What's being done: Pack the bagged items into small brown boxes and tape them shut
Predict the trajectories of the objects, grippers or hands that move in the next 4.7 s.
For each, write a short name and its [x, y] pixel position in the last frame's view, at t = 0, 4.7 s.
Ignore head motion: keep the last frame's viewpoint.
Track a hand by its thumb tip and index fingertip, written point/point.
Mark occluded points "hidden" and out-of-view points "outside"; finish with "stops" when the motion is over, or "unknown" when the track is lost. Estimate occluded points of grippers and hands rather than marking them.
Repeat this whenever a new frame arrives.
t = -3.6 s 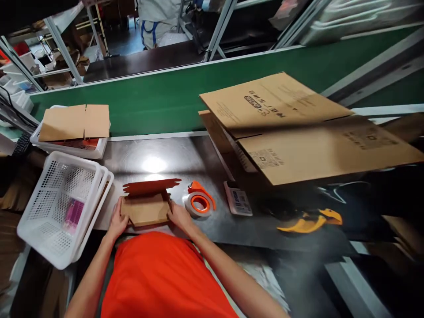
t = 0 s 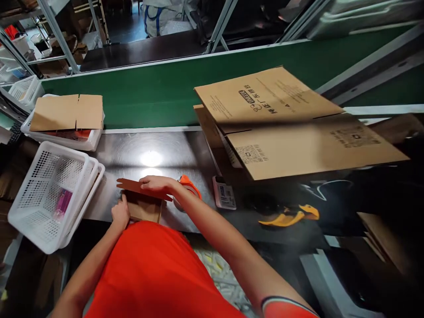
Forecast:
small brown cardboard box: [143, 203] [134, 198]
left hand: [122, 206]/[122, 193] [121, 193]/[124, 189]
right hand: [145, 190]/[143, 192] [126, 198]/[127, 191]

